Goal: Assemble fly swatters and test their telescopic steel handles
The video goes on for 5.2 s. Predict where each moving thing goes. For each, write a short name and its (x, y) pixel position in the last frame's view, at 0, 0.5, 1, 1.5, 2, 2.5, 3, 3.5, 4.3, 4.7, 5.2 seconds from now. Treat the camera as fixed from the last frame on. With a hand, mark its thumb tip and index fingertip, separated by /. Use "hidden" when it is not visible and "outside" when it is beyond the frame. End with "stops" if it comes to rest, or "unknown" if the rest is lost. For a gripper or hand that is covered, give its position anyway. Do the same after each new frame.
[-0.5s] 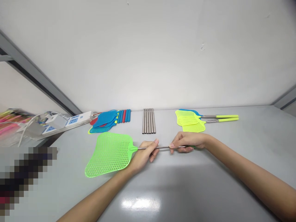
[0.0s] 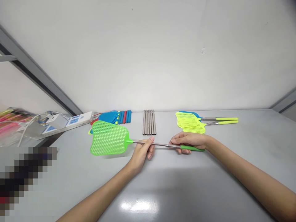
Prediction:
green fly swatter with steel handle: (131, 141) (130, 148) (131, 153) (131, 153) (130, 152) (131, 153) (131, 150) (131, 149) (133, 150) (132, 147) (132, 147)
left hand: (153, 136)/(150, 152) (165, 148)/(159, 155) (168, 154)/(165, 154) (168, 155)/(165, 154) (167, 153)/(164, 155) (166, 152)/(166, 164) (162, 146)/(166, 163) (161, 145)/(166, 162) (161, 142)/(161, 160) (159, 140)/(154, 158) (156, 139)/(150, 156)
right hand: (173, 142)/(170, 148) (173, 153)/(168, 155) (172, 153)/(171, 161) (172, 154)/(171, 160) (171, 154)/(171, 160) (168, 154)/(167, 165) (167, 156)/(167, 163) (165, 154)/(167, 163) (164, 151)/(172, 160) stops

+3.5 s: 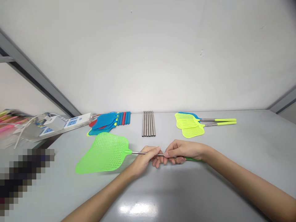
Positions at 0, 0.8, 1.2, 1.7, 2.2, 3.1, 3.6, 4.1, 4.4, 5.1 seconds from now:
green fly swatter with steel handle: (131, 152) (133, 152) (132, 150) (131, 149) (129, 147) (130, 144) (130, 145) (126, 156) (127, 150) (128, 145)
left hand: (161, 147)/(165, 165) (160, 145)/(160, 162) (159, 142)/(153, 160) (155, 141)/(150, 158) (153, 139)/(146, 155) (152, 138)/(151, 156) (163, 157)/(170, 152) (164, 159)/(166, 154) (167, 156)/(163, 157) (165, 154)/(155, 156)
right hand: (165, 156)/(167, 165) (163, 153)/(172, 163) (164, 153)/(173, 161) (165, 152)/(173, 161) (166, 151)/(173, 158) (168, 149)/(174, 157) (165, 151)/(170, 161) (167, 157)/(169, 166) (164, 154)/(170, 163) (164, 151)/(171, 161)

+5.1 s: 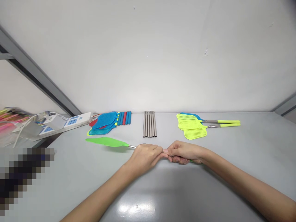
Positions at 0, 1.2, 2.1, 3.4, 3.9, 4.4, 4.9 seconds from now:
green fly swatter with steel handle: (128, 146) (125, 144) (126, 150) (136, 159) stops
left hand: (166, 155)/(156, 157) (158, 152)/(150, 155) (162, 155)/(153, 161) (148, 141)/(155, 147) (153, 145)/(156, 149) stops

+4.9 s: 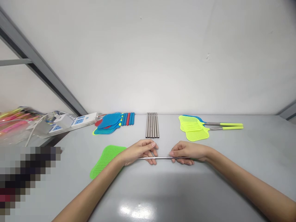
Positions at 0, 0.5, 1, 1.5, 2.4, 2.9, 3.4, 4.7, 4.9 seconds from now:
green fly swatter with steel handle: (141, 158) (140, 159) (140, 158) (141, 158) (130, 159) stops
left hand: (156, 143)/(158, 149) (156, 143)/(159, 149) (156, 142)/(159, 149) (158, 145)/(162, 150) (168, 161)/(163, 164) (167, 160)/(163, 164) (167, 159)/(163, 164) stops

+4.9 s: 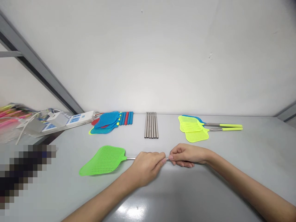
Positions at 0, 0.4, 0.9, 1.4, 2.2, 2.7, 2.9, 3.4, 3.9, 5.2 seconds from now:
green fly swatter with steel handle: (128, 158) (128, 159) (128, 160) (128, 160) (127, 157) (129, 151) (128, 145) (129, 150) (126, 153) (125, 153)
left hand: (165, 159)/(161, 166) (165, 160)/(161, 166) (166, 161)/(166, 164) (165, 161)/(164, 164) (165, 159)/(163, 165) (161, 154)/(154, 160) (158, 150)/(147, 154) (162, 157)/(158, 161) (162, 160)/(163, 157) (164, 159)/(157, 163)
right hand: (170, 159)/(176, 166) (169, 158)/(176, 165) (170, 159)/(176, 166) (170, 159)/(175, 166) (170, 158)/(176, 166) (170, 154)/(177, 162) (170, 152)/(177, 161) (170, 154)/(176, 163) (166, 157)/(173, 169) (168, 157)/(176, 165)

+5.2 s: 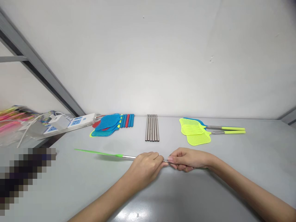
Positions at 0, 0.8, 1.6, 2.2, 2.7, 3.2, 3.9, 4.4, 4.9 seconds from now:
green fly swatter with steel handle: (126, 157) (126, 152) (124, 151) (121, 150) (124, 152) (121, 153) (121, 155) (122, 159) (121, 160)
left hand: (166, 164)/(159, 167) (162, 160)/(155, 164) (159, 158)/(152, 161) (155, 156)/(149, 162) (161, 160)/(157, 160) (164, 163)/(162, 163) (162, 163)/(162, 163) (163, 165)/(162, 166) (165, 165)/(166, 166)
right hand: (170, 162)/(178, 170) (171, 158)/(180, 167) (174, 157)/(182, 166) (175, 157)/(183, 166) (174, 157)/(182, 167) (170, 160)/(178, 171) (169, 163)/(173, 170) (171, 167)/(172, 171) (170, 167)/(171, 170)

